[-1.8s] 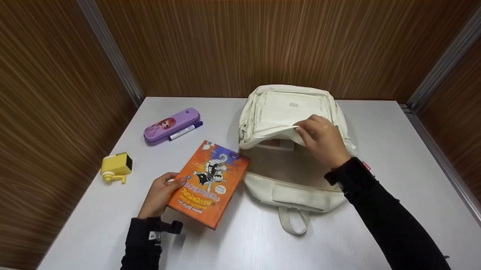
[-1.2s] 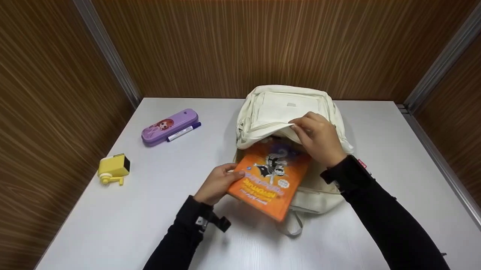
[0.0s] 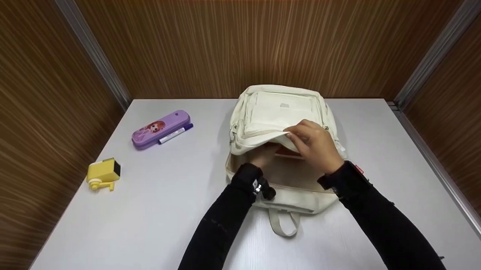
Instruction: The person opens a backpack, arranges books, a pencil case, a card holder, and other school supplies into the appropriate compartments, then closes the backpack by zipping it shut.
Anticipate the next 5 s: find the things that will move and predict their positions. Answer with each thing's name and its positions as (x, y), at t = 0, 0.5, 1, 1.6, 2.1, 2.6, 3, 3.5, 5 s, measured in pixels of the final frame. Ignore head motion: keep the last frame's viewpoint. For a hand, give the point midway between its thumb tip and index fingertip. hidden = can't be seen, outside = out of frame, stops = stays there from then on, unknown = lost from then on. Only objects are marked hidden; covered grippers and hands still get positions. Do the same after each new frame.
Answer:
orange book: (287, 152) (276, 155) hidden hidden hidden hidden hidden hidden hidden
cream backpack: (284, 146) (284, 146) (283, 149) (283, 148) (283, 148) (277, 145) (274, 145) (274, 143) (257, 137)
left hand: (280, 138) (273, 170) (238, 150) (233, 159) (232, 170) (248, 186) (237, 163) (226, 152) (239, 171)
right hand: (290, 133) (290, 142) (278, 185) (268, 198) (280, 200) (309, 190) (303, 193) (289, 195) (267, 190)

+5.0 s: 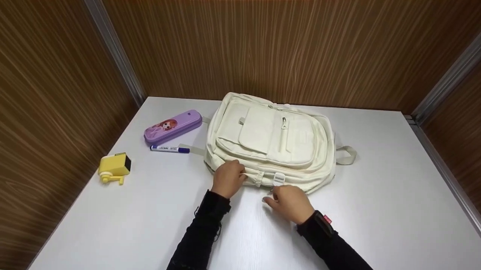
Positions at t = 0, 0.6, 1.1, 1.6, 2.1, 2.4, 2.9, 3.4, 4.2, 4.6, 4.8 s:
left hand: (248, 176) (248, 175) (247, 174) (248, 174) (247, 175) (248, 175) (248, 175) (249, 175) (264, 172) (297, 184) (297, 183)
right hand: (276, 197) (270, 196) (268, 194) (270, 192) (275, 193) (284, 192) (312, 190) (329, 184) (327, 186) (318, 188) (317, 186)

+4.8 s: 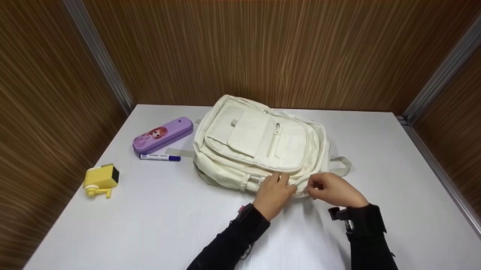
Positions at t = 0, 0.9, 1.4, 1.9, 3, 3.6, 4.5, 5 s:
left hand: (293, 189) (271, 197) (254, 196) (261, 185) (268, 187) (242, 189) (287, 189) (285, 199)
right hand: (314, 191) (324, 176) (344, 167) (334, 175) (330, 164) (336, 167) (327, 165) (331, 163)

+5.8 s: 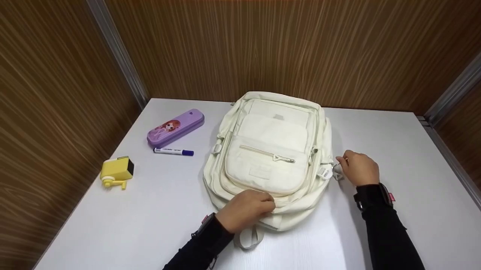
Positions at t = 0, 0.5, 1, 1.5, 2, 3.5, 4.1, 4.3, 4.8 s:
cream backpack: (269, 157) (269, 158) (269, 158) (269, 158) (269, 157) (276, 153) (276, 153) (277, 153) (283, 152)
left hand: (273, 211) (269, 206) (254, 205) (249, 200) (249, 200) (279, 200) (254, 201) (253, 202) (280, 204)
right hand: (345, 159) (343, 164) (315, 165) (318, 162) (328, 172) (322, 189) (343, 192) (335, 198) (307, 200)

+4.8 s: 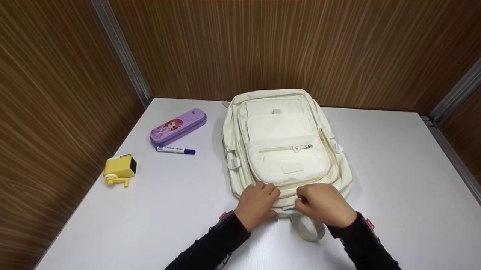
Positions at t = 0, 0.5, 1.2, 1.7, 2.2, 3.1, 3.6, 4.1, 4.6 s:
left hand: (280, 204) (268, 191) (249, 188) (265, 194) (279, 200) (249, 175) (250, 179) (264, 188) (265, 192)
right hand: (308, 201) (314, 197) (312, 203) (299, 203) (304, 199) (321, 210) (302, 199) (281, 186) (278, 177)

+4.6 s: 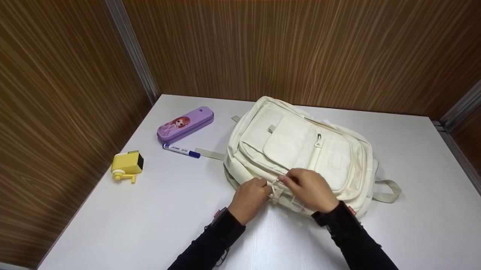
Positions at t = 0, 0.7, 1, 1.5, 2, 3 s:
left hand: (273, 193) (284, 192) (275, 184) (254, 166) (293, 216) (272, 206)
right hand: (288, 178) (355, 175) (350, 182) (316, 200) (333, 194) (321, 204)

